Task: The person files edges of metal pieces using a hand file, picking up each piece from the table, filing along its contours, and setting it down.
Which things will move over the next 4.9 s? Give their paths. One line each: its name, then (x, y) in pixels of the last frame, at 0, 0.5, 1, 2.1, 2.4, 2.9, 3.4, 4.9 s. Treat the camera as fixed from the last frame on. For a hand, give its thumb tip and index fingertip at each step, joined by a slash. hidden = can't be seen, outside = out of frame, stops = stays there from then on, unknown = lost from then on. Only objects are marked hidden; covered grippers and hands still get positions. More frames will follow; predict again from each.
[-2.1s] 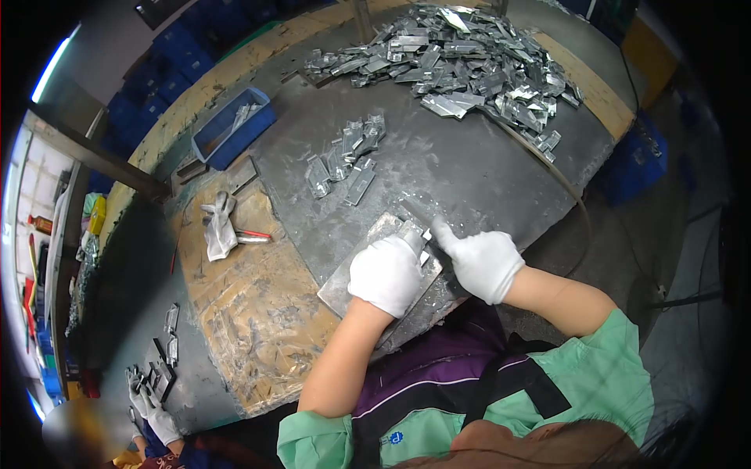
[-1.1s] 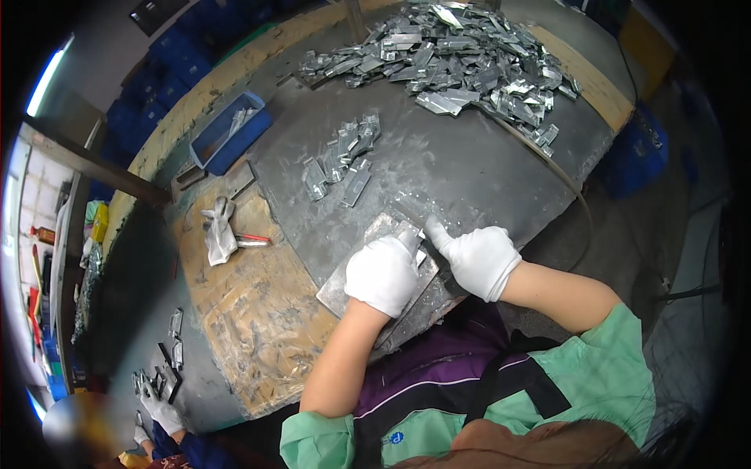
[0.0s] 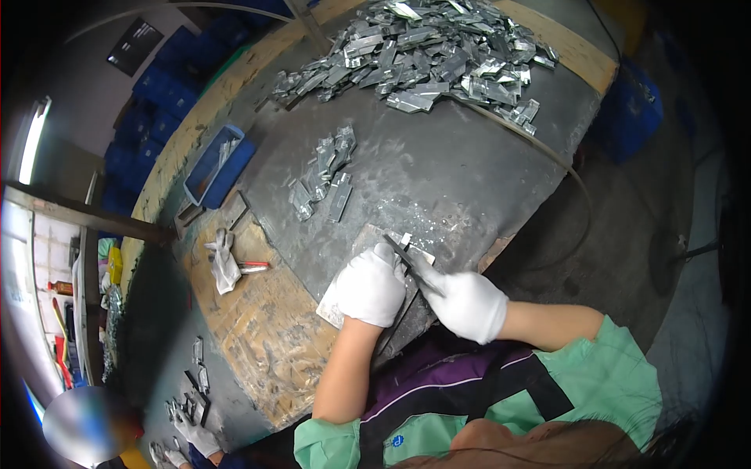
flat hand file: (406, 258) (405, 236) (406, 217) (378, 219) (378, 235) (431, 235) (397, 293) (379, 281)
flat silver metal piece: (398, 252) (394, 256) (367, 249) (224, 354) stops
flat silver metal piece: (340, 199) (340, 199) (340, 199) (361, 218) (382, 258) (379, 256) (390, 261) (390, 262)
left hand: (396, 262)/(383, 259) (395, 263)/(384, 256) (355, 270)/(349, 272) (358, 225)/(358, 233) (391, 265)/(374, 252) (389, 256)/(377, 255) (406, 272)/(381, 263) (404, 277)/(385, 261)
right hand: (426, 290)/(412, 255) (445, 269)/(419, 233) (434, 252)/(419, 215) (402, 249)/(388, 203) (398, 273)/(393, 270) (453, 271)/(443, 234) (455, 314)/(411, 278) (431, 307)/(392, 268)

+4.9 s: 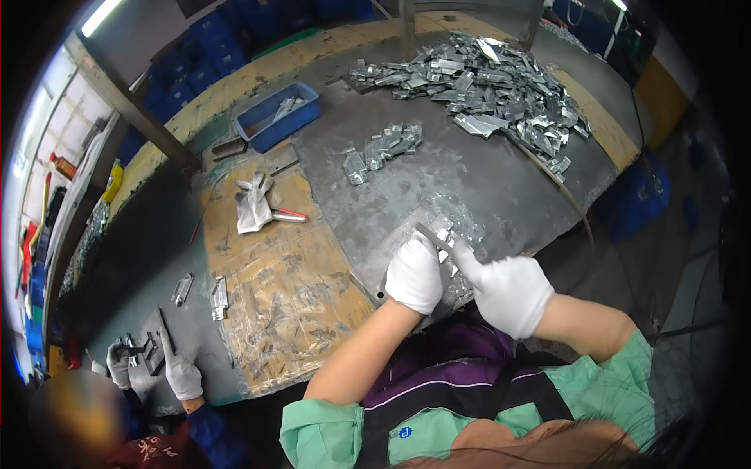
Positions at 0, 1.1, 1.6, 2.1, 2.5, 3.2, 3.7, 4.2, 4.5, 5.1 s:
flat hand file: (444, 246) (461, 242) (443, 226) (440, 227) (441, 222) (479, 223) (462, 228) (459, 220) (465, 224) (465, 224)
flat silver metal piece: (437, 244) (439, 236) (440, 241) (437, 243) (440, 237) (453, 234) stops
left hand: (447, 260)/(434, 241) (443, 257)/(433, 248) (445, 260)/(435, 246) (444, 264)/(433, 248) (441, 251)/(430, 241) (437, 248)/(431, 247) (444, 240)/(439, 236) stops
right hand: (482, 280)/(460, 237) (497, 279)/(476, 236) (483, 269)/(465, 228) (486, 270)/(464, 227) (462, 254)/(456, 217) (484, 239)/(477, 248) (487, 260)/(473, 225) (486, 259)/(472, 223) (491, 264)/(477, 226) (493, 265)/(479, 230)

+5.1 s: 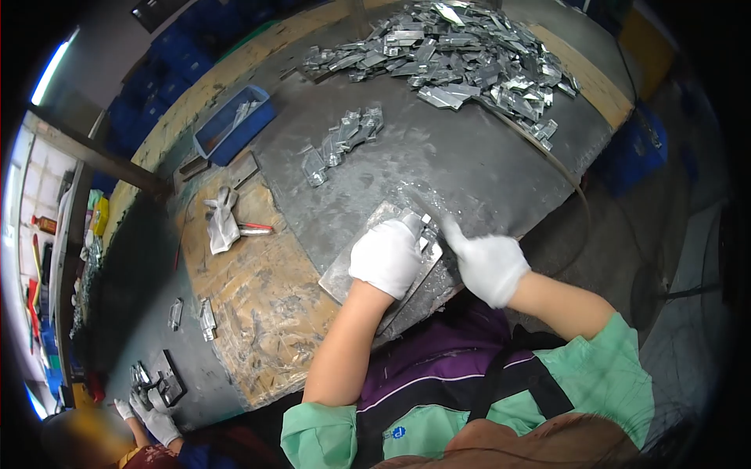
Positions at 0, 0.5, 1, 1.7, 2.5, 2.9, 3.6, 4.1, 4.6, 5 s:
flat hand file: (435, 216) (451, 229) (430, 210) (447, 225) (441, 246) (436, 247) (449, 195) (457, 187) (466, 188) (469, 191)
flat silver metal piece: (417, 230) (415, 229) (416, 226) (416, 227) (416, 230) (415, 231) (264, 242) (204, 323) stops
flat silver metal piece: (313, 169) (313, 169) (313, 169) (313, 169) (313, 169) (313, 169) (313, 169) (313, 169) (323, 154) (430, 199)
left hand: (410, 240)/(408, 227) (412, 243)/(408, 229) (412, 235)/(406, 234) (415, 233)/(408, 235) (411, 239)/(402, 235) (409, 241)/(400, 234) (271, 244)/(269, 259) (268, 220)/(249, 217) (339, 154)/(337, 159) (421, 202)/(417, 202)
right hand: (471, 258)/(452, 220) (481, 260)/(460, 224) (468, 247)/(447, 210) (479, 256)/(458, 220) (458, 278)/(449, 242) (454, 277)/(444, 236) (463, 229)/(455, 191) (466, 228)/(467, 184) (461, 229)/(477, 176) (451, 211)/(440, 201)

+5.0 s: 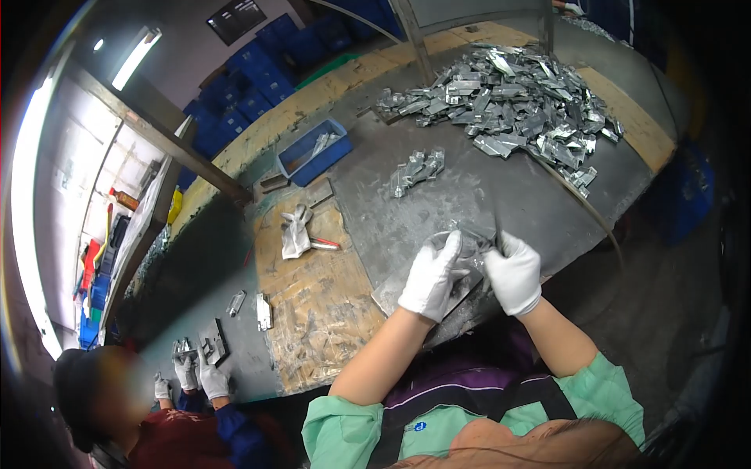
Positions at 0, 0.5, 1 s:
flat hand file: (498, 230) (503, 250) (488, 274)
flat silver metal piece: (467, 234) (468, 246) (449, 259)
left hand: (459, 235)/(458, 237) (479, 265)/(469, 266) (457, 259)/(447, 256)
right hand: (482, 245)/(474, 236) (500, 250)/(485, 250) (502, 301)/(497, 276)

